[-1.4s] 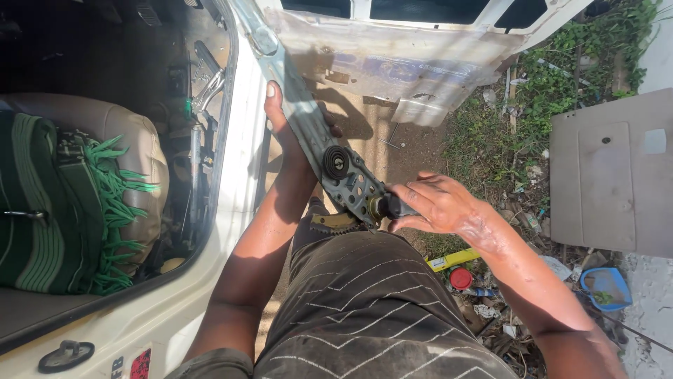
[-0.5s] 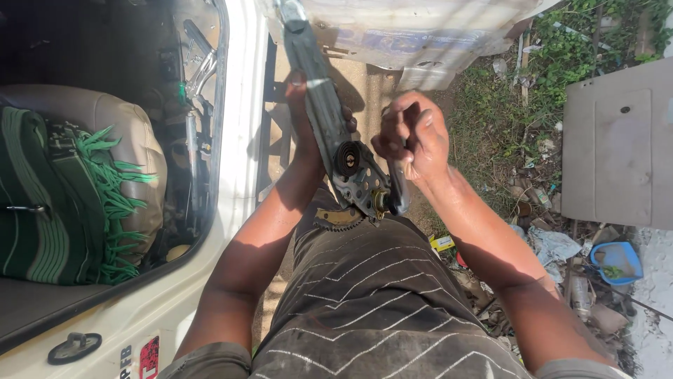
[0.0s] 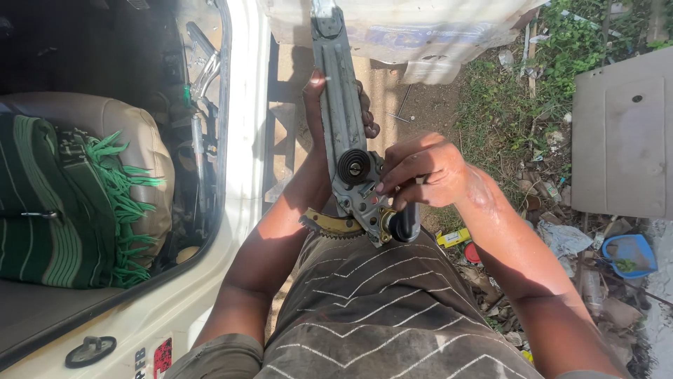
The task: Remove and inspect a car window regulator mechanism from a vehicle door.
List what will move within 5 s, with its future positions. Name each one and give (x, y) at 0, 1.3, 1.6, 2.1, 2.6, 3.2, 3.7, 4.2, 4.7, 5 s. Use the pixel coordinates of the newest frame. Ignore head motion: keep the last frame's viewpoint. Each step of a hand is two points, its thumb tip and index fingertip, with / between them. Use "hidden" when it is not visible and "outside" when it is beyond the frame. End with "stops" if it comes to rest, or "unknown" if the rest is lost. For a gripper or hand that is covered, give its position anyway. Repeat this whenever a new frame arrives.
metal window regulator with black crank handle: (350, 151) (308, 119) (295, 113) (332, 126) (317, 116) (331, 110) (347, 113) (353, 116) (365, 132) (364, 142)
left hand: (315, 74)/(359, 89) (258, 85)/(267, 67) (234, 78)/(256, 61) (291, 88)/(309, 77) (264, 70)/(271, 66) (296, 56)/(291, 52) (340, 67)/(343, 52) (349, 69)/(342, 76) (366, 96)/(357, 88) (358, 101)/(350, 85)
right hand: (392, 210)/(383, 187) (419, 169)/(409, 155) (394, 230)/(387, 211) (352, 192)/(366, 167) (396, 135)/(409, 144) (421, 211)/(426, 182) (410, 150)/(420, 128) (410, 129)/(405, 133) (406, 158)/(412, 164) (411, 176)/(429, 180)

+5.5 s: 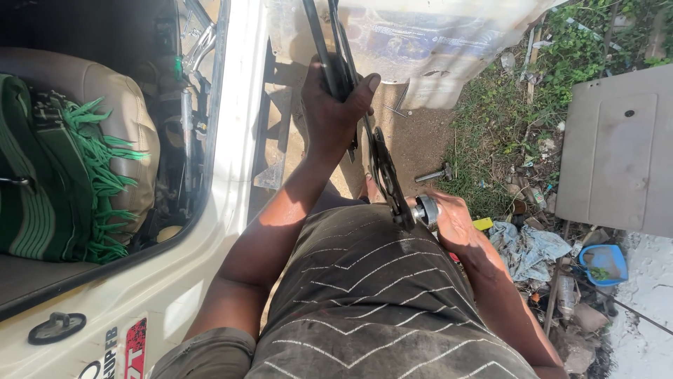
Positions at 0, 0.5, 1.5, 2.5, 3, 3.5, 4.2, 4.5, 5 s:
metal window regulator with black crank handle: (363, 121) (359, 117) (337, 102) (339, 95) (357, 135) (337, 93) (337, 117) (339, 120) (343, 120)
left hand: (375, 79)/(348, 72) (363, 77)/(342, 66) (288, 62)/(300, 45) (303, 47)/(304, 45) (349, 80)/(372, 83) (310, 62)/(321, 70) (328, 81)/(327, 88) (332, 88)/(329, 96) (338, 91)/(335, 104)
right hand: (436, 208)/(412, 203) (445, 281)/(440, 231) (388, 254)/(410, 223) (406, 217)/(426, 204) (337, 110)/(362, 111) (406, 145)/(436, 142) (418, 44)/(422, 68) (396, 35)/(402, 65) (386, 52)/(399, 77)

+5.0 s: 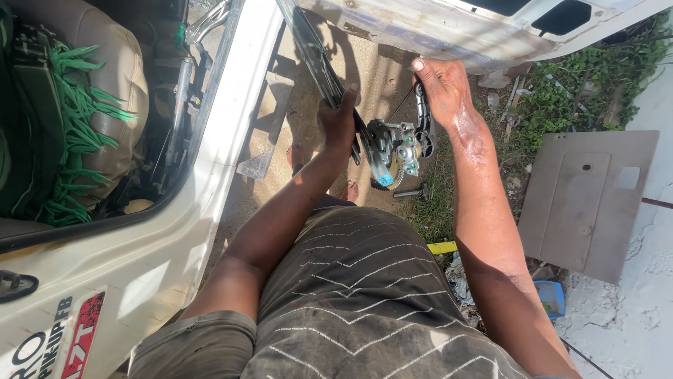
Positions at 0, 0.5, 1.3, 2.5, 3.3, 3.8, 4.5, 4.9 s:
metal window regulator with black crank handle: (355, 118) (359, 117) (369, 121) (367, 124) (417, 139) (453, 167) (433, 202) (428, 200)
left hand: (354, 89)/(346, 102) (350, 80)/(352, 99) (373, 94)/(365, 111) (371, 99)/(364, 113) (393, 122)/(370, 111) (413, 224)/(414, 173) (431, 172)/(438, 121) (436, 164)/(433, 117)
right hand: (417, 58)/(421, 86) (461, 129)/(459, 140) (477, 124)/(473, 109) (424, 197)/(427, 182) (469, 171)/(467, 162) (543, 192)/(523, 180) (447, 243)/(465, 197) (430, 234)/(459, 193)

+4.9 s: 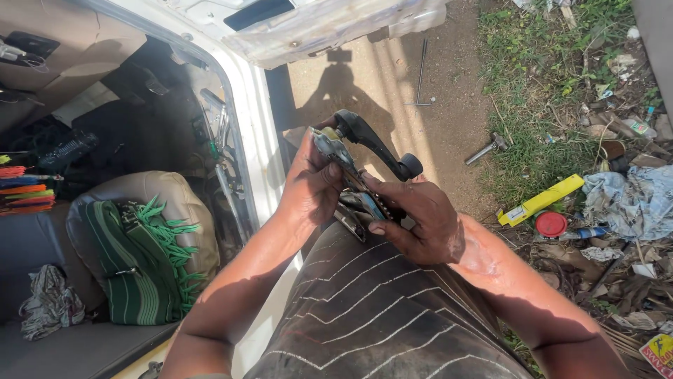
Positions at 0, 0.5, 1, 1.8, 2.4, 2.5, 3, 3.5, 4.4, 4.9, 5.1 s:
metal window regulator with black crank handle: (357, 195) (351, 206) (350, 213) (337, 227) (332, 215) (335, 213) (356, 188) (327, 122) (314, 172) (329, 188) (335, 197)
left hand: (341, 163)/(336, 119) (337, 196)/(348, 172) (329, 203)/(338, 176) (312, 217)/(326, 195) (307, 197)/(311, 178) (314, 194)/(319, 174) (350, 161)/(359, 140) (285, 116)/(291, 103) (315, 174)/(284, 174) (323, 188)/(314, 193) (324, 197)/(328, 199)
right hand: (376, 224)/(372, 177) (374, 256)/(367, 209) (375, 276)/(367, 208) (336, 180)/(320, 157) (396, 271)/(356, 205) (405, 287)/(363, 217) (380, 224)/(371, 198) (360, 189)/(363, 136) (377, 200)/(377, 186) (368, 188)/(378, 189) (371, 196)/(378, 196)

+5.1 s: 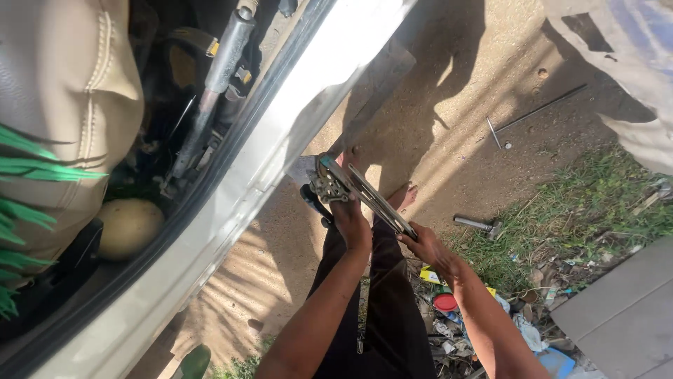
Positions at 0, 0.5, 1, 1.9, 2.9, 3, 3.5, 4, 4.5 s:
metal window regulator with black crank handle: (360, 193) (357, 200) (353, 197) (350, 193) (350, 183) (348, 182) (344, 182) (338, 188) (335, 199)
left hand: (354, 195)/(349, 187) (357, 205)/(357, 210) (360, 216)/(356, 209) (302, 172)/(323, 185) (332, 195)/(324, 183) (308, 179)/(312, 184) (288, 166)/(300, 190) (305, 174)/(306, 191) (281, 197)/(295, 200)
right hand: (399, 237)/(403, 240) (391, 247)/(397, 246) (388, 243)/(390, 237) (381, 243)/(388, 238) (384, 238)/(391, 232) (384, 237)/(391, 230) (375, 220)/(379, 198) (337, 218)/(347, 199) (342, 219)/(345, 204)

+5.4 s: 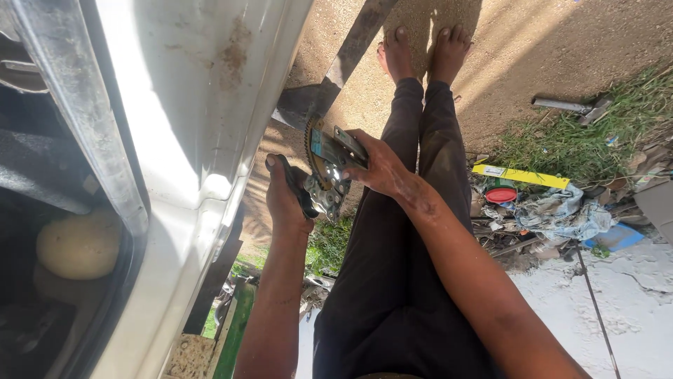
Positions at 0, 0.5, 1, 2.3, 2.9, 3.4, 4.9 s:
metal window regulator with black crank handle: (333, 160) (334, 161) (327, 162) (403, 178) (419, 166) (422, 163) (420, 175)
left hand: (267, 158)/(299, 176) (278, 151)/(302, 173) (251, 190)/(296, 162) (332, 167)/(361, 158) (363, 119)/(403, 119) (375, 116)/(413, 120) (404, 158)/(408, 139)
right hand: (343, 178)/(340, 139) (331, 169)/(334, 145) (319, 175)/(325, 147) (451, 191)/(433, 179) (460, 170)/(452, 147) (455, 168)/(448, 141) (449, 173)/(419, 146)

